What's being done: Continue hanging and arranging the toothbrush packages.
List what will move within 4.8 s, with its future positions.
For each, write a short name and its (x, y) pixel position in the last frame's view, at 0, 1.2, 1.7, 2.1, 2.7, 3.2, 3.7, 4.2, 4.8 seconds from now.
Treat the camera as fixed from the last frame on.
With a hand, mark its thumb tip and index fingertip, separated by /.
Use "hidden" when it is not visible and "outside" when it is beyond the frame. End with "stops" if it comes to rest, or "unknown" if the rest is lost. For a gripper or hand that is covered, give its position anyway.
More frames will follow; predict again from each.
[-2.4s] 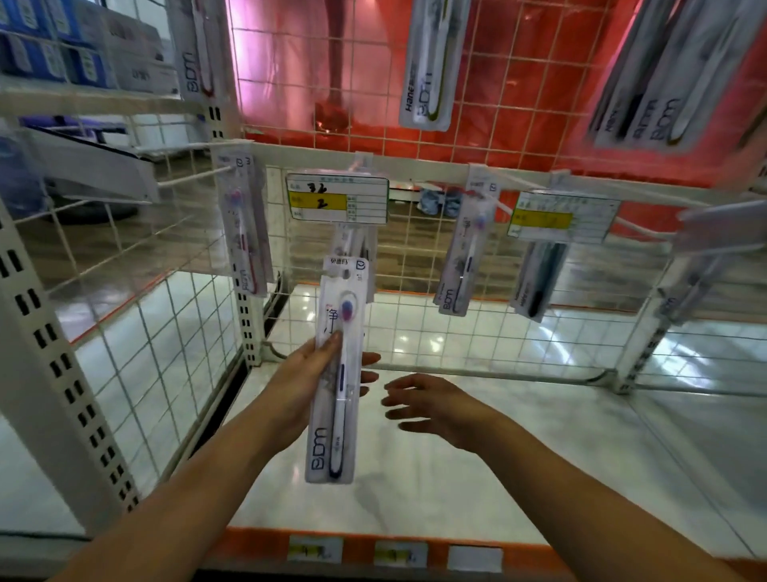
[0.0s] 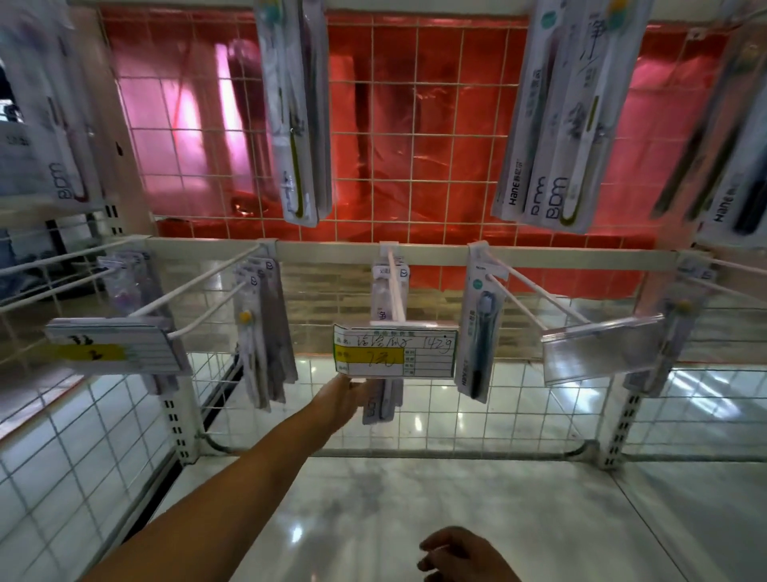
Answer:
BDM toothbrush pack, yellow-green bristles: (291, 108) (291, 108) (298, 96) (314, 106) (321, 107) (303, 79) (283, 69) (287, 82) (242, 217)
BDM toothbrush pack, yellow-green bristles: hidden hidden hidden hidden hidden (246, 62) (198, 45) (174, 57) outside

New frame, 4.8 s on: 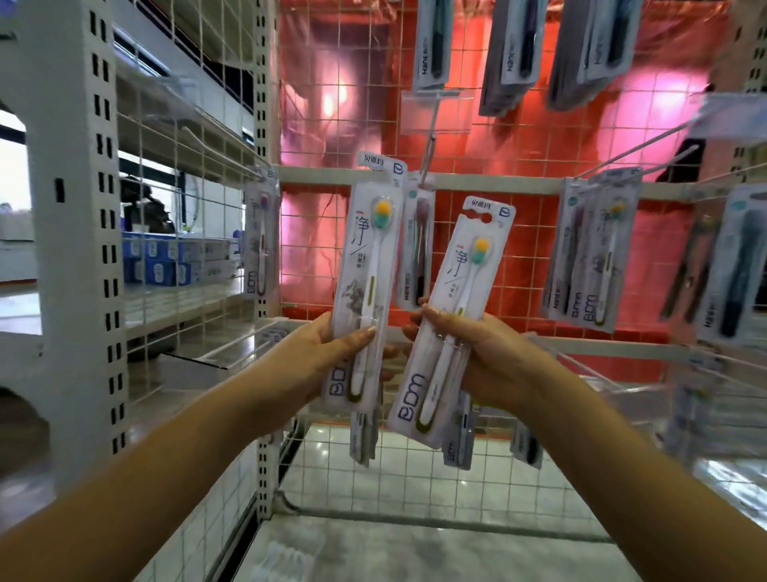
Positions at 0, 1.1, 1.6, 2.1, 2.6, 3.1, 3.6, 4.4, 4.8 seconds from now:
BDM toothbrush pack, yellow-green bristles: (453, 324) (419, 440) (436, 517) (436, 518) (440, 518) (424, 475) (383, 412) (360, 412) (362, 416)
BDM toothbrush pack, yellow-green bristles: (364, 286) (304, 438) (302, 519) (354, 513) (373, 436) (364, 415) (359, 409) (344, 422) hidden
left hand: (371, 333)/(387, 327) (323, 512)/(330, 480) outside/(330, 560) (366, 566)/(375, 543) (379, 482)/(388, 470) (380, 444)/(380, 443) (378, 431)/(382, 433) (351, 468)/(341, 456) (338, 495)/(342, 483)
right hand: (425, 316)/(414, 320) (426, 418)/(396, 410) (437, 507)/(410, 506) (436, 504)/(417, 505) (433, 511)/(421, 508) (420, 466)/(408, 460) (374, 411)/(367, 409) (349, 409)/(344, 415) (347, 422)/(347, 419)

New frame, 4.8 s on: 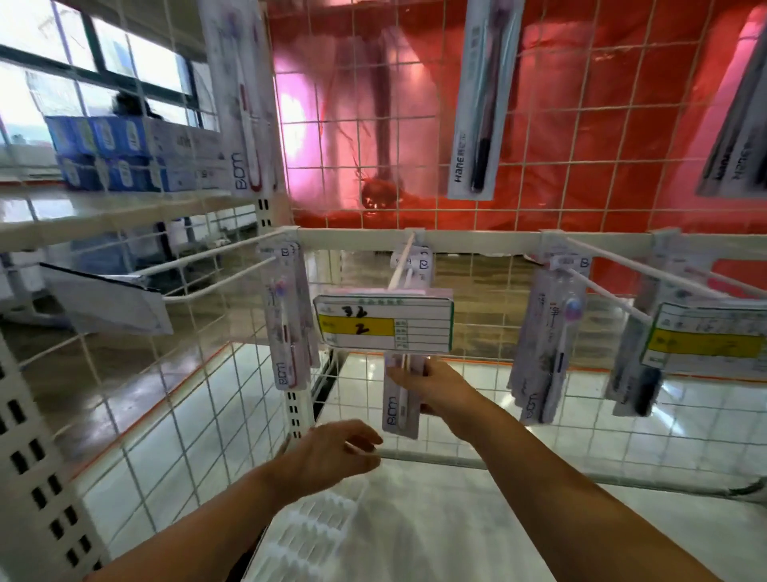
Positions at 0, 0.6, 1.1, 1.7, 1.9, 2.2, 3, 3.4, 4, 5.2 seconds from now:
Hane toothbrush pack, pink bristles: hidden hidden hidden hidden hidden hidden outside outside outside (755, 80)
left hand: (380, 457)/(384, 440) (660, 509)/(642, 489) outside outside outside outside outside (766, 88)/(766, 95) outside outside
right hand: (387, 364)/(387, 360) (708, 534)/(709, 527) outside outside outside outside outside outside outside outside

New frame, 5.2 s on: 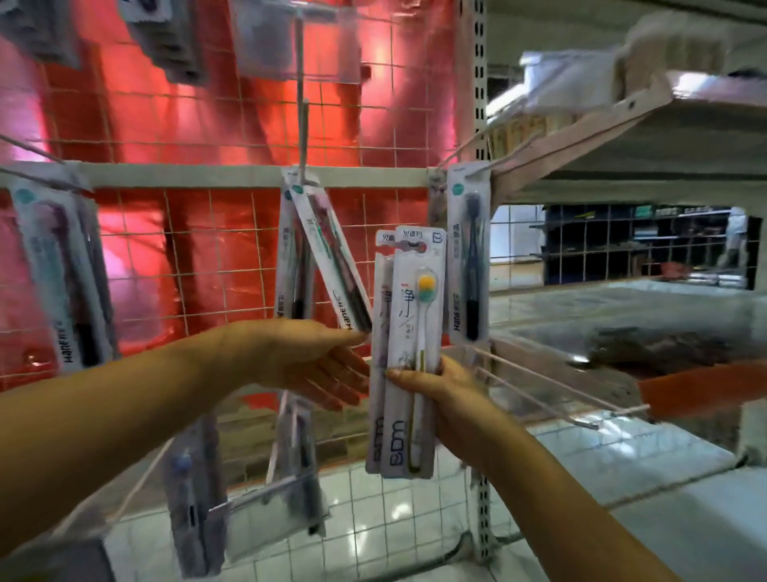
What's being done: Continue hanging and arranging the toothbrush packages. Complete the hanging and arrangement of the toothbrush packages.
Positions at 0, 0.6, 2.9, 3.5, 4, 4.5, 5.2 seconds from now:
BDM toothbrush pack, yellow-green bristles: (415, 354) (364, 305) outside outside outside outside outside
BDM toothbrush pack, yellow-green bristles: (382, 352) (329, 318) outside outside outside outside outside
left hand: (374, 336)/(372, 379) (335, 330)/(350, 338) outside outside outside outside outside
right hand: (388, 374)/(387, 351) (339, 336)/(321, 314) outside outside outside outside outside

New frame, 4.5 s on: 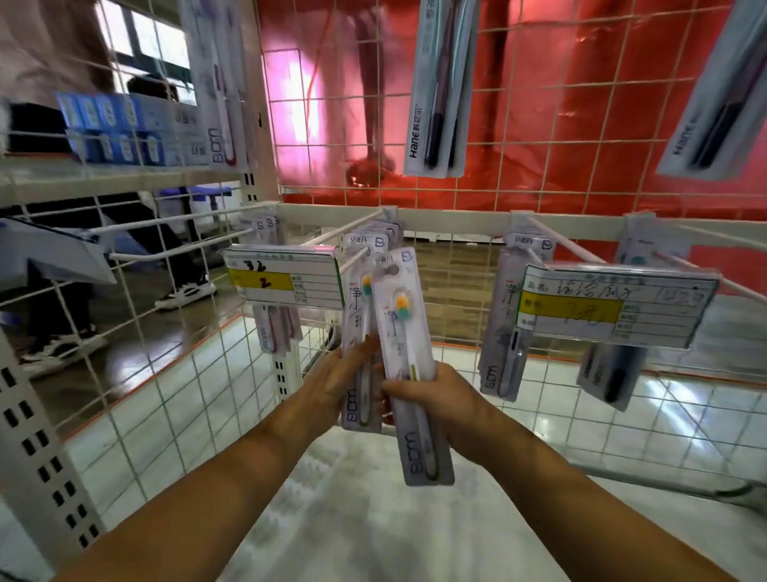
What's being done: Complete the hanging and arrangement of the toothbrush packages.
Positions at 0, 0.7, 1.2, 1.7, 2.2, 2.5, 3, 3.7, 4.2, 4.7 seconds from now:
BDM toothbrush pack, yellow-green bristles: (411, 367) (392, 324) (379, 336) (372, 334) (359, 334) stops
Hane toothbrush pack, pink bristles: (725, 84) (725, 84) (725, 84) (725, 84) (725, 84) (725, 84) (725, 84) (725, 84) (744, 49) (740, 51)
left hand: (380, 337)/(395, 354) (361, 395)/(365, 390) (345, 419)/(348, 416) (370, 491)/(370, 491) (598, 519)/(588, 501) outside unknown
right hand: (379, 383)/(376, 369) (367, 349)/(371, 333) (349, 365)/(354, 351) (347, 390)/(358, 372) (636, 546)/(629, 511) outside outside outside outside outside

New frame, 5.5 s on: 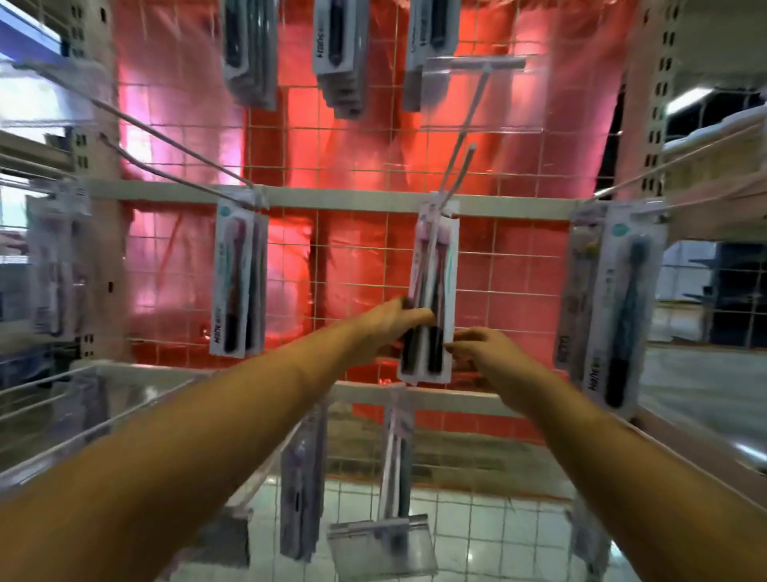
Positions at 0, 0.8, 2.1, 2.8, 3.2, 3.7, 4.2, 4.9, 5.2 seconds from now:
Hane toothbrush pack, pink bristles: (422, 292) (384, 273) (378, 254) (271, 282) (218, 286) (148, 277) (115, 257) (161, 296) (166, 302)
Hane toothbrush pack, pink bristles: (442, 296) (436, 292) (472, 285) (420, 337) (382, 342) (328, 315) (293, 300) (225, 279) (194, 266)
left hand: (435, 320)/(436, 320) (408, 303)/(385, 286) (395, 269)/(381, 259) (283, 308)/(282, 285) (221, 329)/(235, 308) (145, 330)/(171, 299) (125, 303)/(148, 283) (175, 302)/(200, 290) (191, 306)/(235, 310)
right hand: (446, 347)/(440, 343) (446, 335)/(444, 341) (476, 353)/(485, 329) (435, 417)/(433, 387) (402, 382)/(399, 380) (320, 357)/(323, 348) (285, 350)/(289, 339) (192, 326)/(203, 309) (161, 315)/(165, 302)

